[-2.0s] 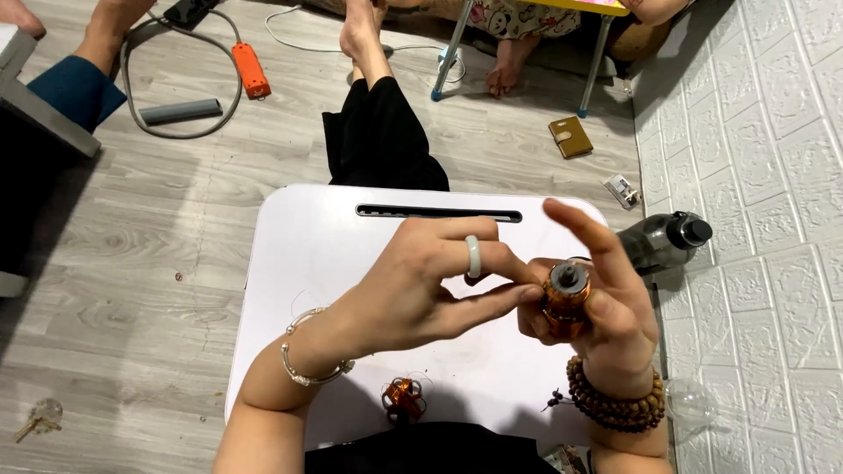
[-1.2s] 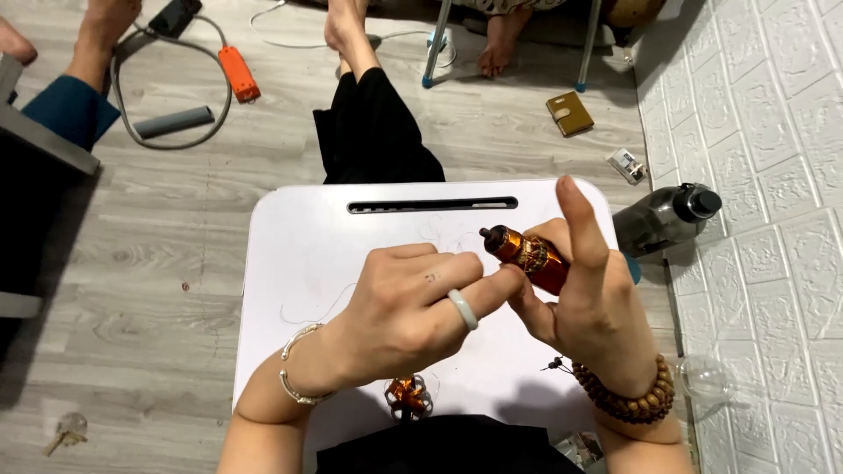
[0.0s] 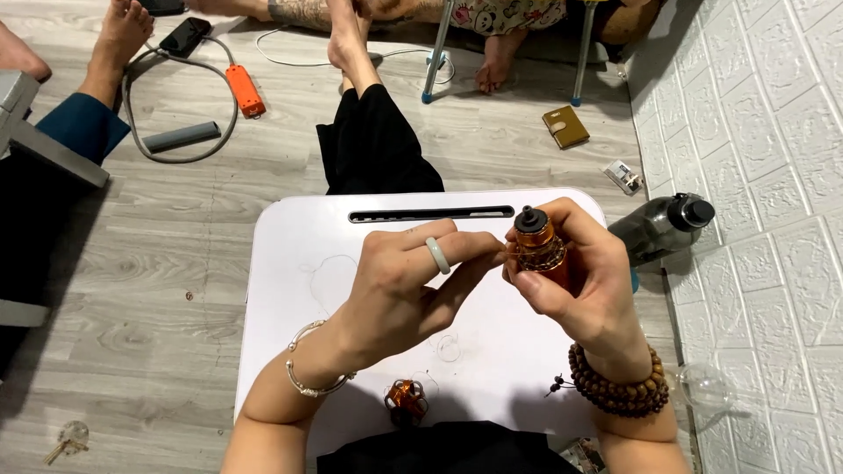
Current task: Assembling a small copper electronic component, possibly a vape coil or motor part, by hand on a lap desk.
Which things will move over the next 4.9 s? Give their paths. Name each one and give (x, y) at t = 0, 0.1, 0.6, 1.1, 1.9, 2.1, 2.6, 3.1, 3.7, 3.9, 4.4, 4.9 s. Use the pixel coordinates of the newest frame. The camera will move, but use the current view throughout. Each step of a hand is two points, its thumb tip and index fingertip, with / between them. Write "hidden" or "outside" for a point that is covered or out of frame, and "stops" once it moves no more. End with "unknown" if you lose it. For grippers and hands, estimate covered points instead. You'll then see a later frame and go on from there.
copper cylinder with black tip: (540, 250) (543, 250) (546, 251) (564, 259) (547, 247) (534, 259) (527, 252) (523, 251) (565, 247) (571, 240) (551, 264) (585, 238)
thin copper wire: (323, 267) (319, 268) (316, 272) (313, 262) (430, 325) (458, 340) (306, 273) (307, 275) (301, 274) (299, 283) (371, 318) (443, 354)
left hand: (492, 262)/(499, 251) (492, 261)/(499, 250) (495, 264)/(501, 252) (483, 238)/(484, 228) (452, 219)/(470, 193) (503, 247)/(510, 203) (500, 243)/(495, 206) (497, 243)/(493, 206) (479, 264)/(521, 242) (480, 260)/(542, 222) (487, 252)/(479, 246) (464, 250)/(470, 253)
right hand: (520, 279)/(517, 229) (509, 281)/(514, 235) (542, 274)/(539, 212) (571, 270)/(567, 236) (557, 254)/(546, 220) (544, 264)/(531, 220) (530, 267)/(526, 219) (523, 272)/(527, 227) (511, 260)/(514, 214) (525, 249)/(526, 229) (504, 254)/(509, 240) (542, 219)/(537, 222)

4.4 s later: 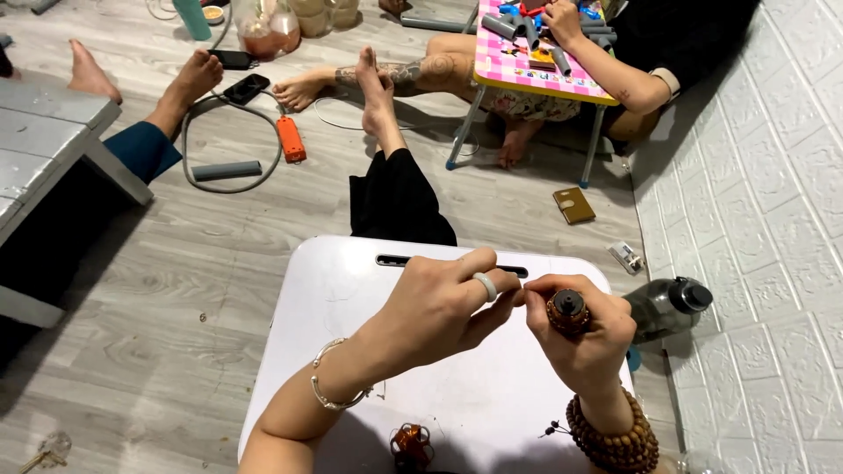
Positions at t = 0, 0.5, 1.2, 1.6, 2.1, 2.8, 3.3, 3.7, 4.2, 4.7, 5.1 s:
copper cylinder with black tip: (568, 312) (599, 292) (652, 287) (574, 313) (562, 318) (557, 293) (552, 314) (558, 318) stops
thin copper wire: (403, 341) (465, 383) (486, 317) hidden hidden hidden hidden hidden (356, 300) (354, 302) (358, 309)
left hand: (513, 293)/(507, 287) (496, 288)/(502, 290) (478, 260)/(479, 258) (512, 323)/(505, 230) (517, 285)/(525, 284) (508, 283)/(519, 278) (523, 312)/(537, 293) (526, 321)/(536, 300) (532, 326)/(540, 305) (533, 323)/(542, 301) (522, 310)/(529, 300)
right hand: (525, 299)/(531, 286) (561, 271)/(556, 273) (616, 267)/(624, 263) (539, 294)/(550, 280) (530, 300)/(541, 288) (546, 304)/(540, 239) (544, 331)/(529, 254) (547, 336)/(533, 257) (549, 336)/(534, 258) stops

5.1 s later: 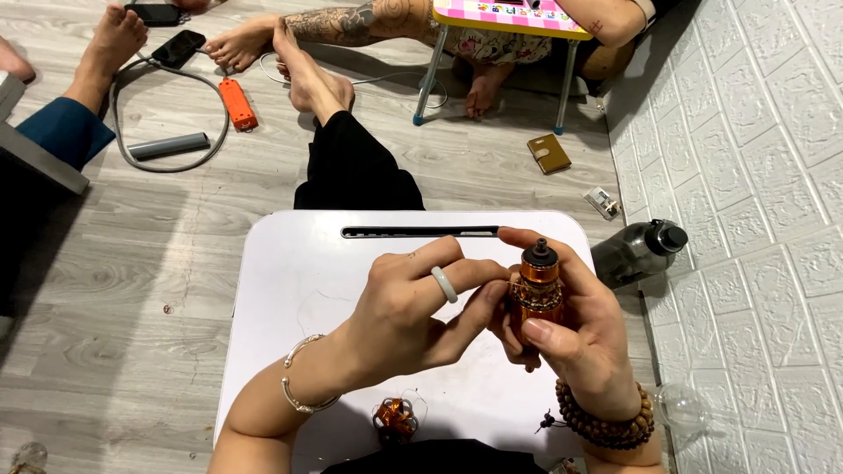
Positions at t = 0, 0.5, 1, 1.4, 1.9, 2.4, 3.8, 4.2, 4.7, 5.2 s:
copper cylinder with black tip: (539, 294) (536, 296) (532, 305) (527, 308) (526, 313) (538, 311) (532, 302) (535, 297) (540, 287) (540, 279)
thin copper wire: (310, 305) (305, 304) (311, 296) (311, 294) (313, 292) (311, 298) (285, 315) (286, 305) (281, 315) (293, 305)
left hand: (494, 288)/(501, 277) (493, 298)/(493, 293) (491, 301)/(481, 305) (497, 306)/(479, 312) (501, 311)/(490, 312) (494, 314)/(479, 319) (485, 298)/(494, 284) (491, 299)/(495, 284) (498, 295)/(508, 269) (490, 279)/(484, 271)
right hand: (525, 321)/(507, 228) (526, 325)/(507, 233) (521, 332)/(500, 242) (520, 340)/(496, 248) (544, 312)/(494, 282) (556, 313)/(502, 269) (550, 304)/(526, 245) (553, 302)/(539, 244) (519, 321)/(549, 256) (537, 304)/(554, 257)

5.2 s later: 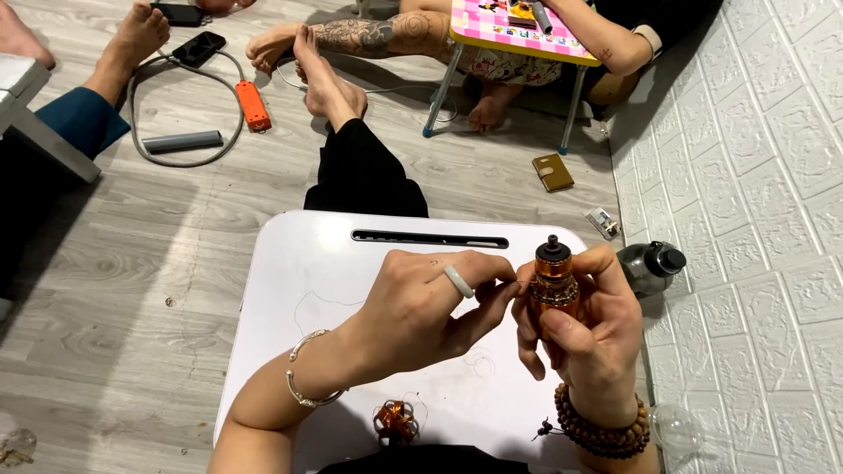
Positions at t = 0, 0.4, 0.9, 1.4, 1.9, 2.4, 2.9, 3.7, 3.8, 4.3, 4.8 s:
copper cylinder with black tip: (553, 290) (551, 294) (550, 296) (552, 299) (554, 306) (553, 304) (553, 309) (540, 333) (533, 336) (504, 327) (519, 299)
thin copper wire: (316, 298) (317, 301) (317, 297) (318, 299) (320, 295) (319, 297) (317, 300) (311, 298) (313, 294) (319, 280) (338, 307)
left hand: (508, 286)/(505, 276) (507, 292)/(513, 279) (514, 297)/(516, 282) (513, 298)/(520, 282) (520, 304)/(522, 287) (521, 310)/(516, 292) (525, 316)/(516, 302) (505, 304)/(500, 294) (494, 300)/(487, 290) (484, 298)/(471, 292) (491, 322)/(509, 309)
right hand: (549, 313)/(568, 270) (544, 320)/(564, 272) (545, 322)/(558, 269) (547, 326)/(555, 273) (553, 332)/(564, 281) (544, 331)/(568, 279) (568, 321)/(573, 286) (547, 343)/(557, 318) (523, 356)/(531, 321) (479, 334)/(521, 290) (486, 306)/(541, 275)

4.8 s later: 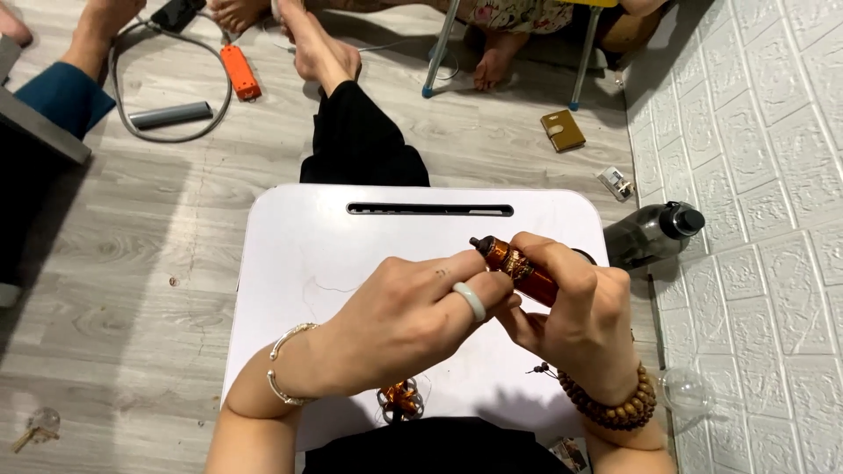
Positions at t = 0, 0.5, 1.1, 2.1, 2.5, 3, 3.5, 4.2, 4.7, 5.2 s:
copper cylinder with black tip: (518, 270) (516, 281) (530, 263) (534, 253) (546, 255) (547, 241) (535, 242) (571, 237) (548, 237) (523, 235)
thin copper wire: (323, 287) (328, 275) (331, 286) (335, 285) (328, 286) (327, 279) (323, 281) (306, 284) (384, 266) (378, 257)
tabby cat: hidden (194, 251) (194, 251) (194, 251) (194, 251) (194, 251) (194, 251) (194, 251) (194, 251) (221, 253)
left hand: (486, 297)/(505, 283) (496, 259)/(495, 252) (508, 290)/(506, 275) (509, 282)/(504, 267) (505, 267)/(495, 263) (505, 252)/(495, 248) (502, 254)/(495, 242) (505, 254)/(506, 232) (369, 142)/(356, 139) (218, 205)/(194, 185)
right hand: (484, 277)/(541, 243) (476, 273)/(523, 242) (492, 279)/(564, 247) (494, 274)/(560, 242) (507, 258)/(561, 219) (530, 254)/(546, 212) (516, 261)/(536, 219) (578, 248)/(603, 205) (545, 250)/(570, 217) (521, 253)/(537, 220)

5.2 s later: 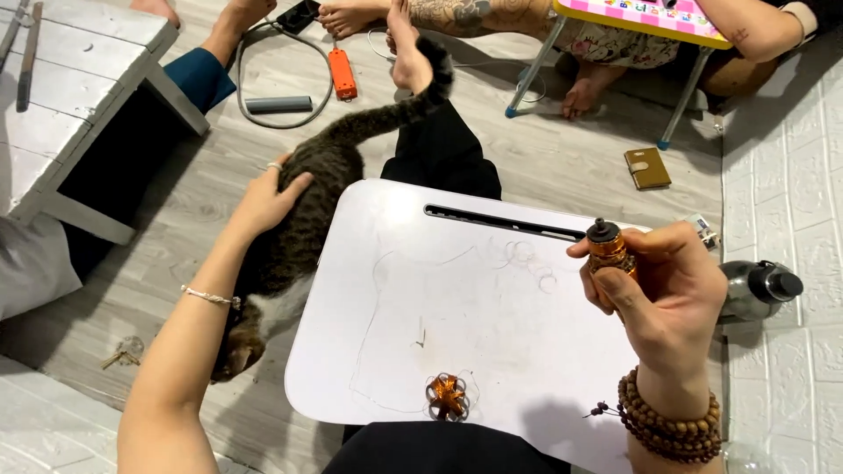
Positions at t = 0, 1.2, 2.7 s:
copper cylinder with black tip: (610, 259) (584, 259) (509, 215)
thin copper wire: (454, 254) (458, 245) (403, 242)
tabby cat: (300, 224) (279, 248) (311, 237)
left hand: (305, 179)/(288, 158) (270, 195)/(274, 194) (237, 228)/(239, 231)
right hand: (604, 277)/(629, 246) (569, 279)/(593, 244) (497, 227)/(512, 214)

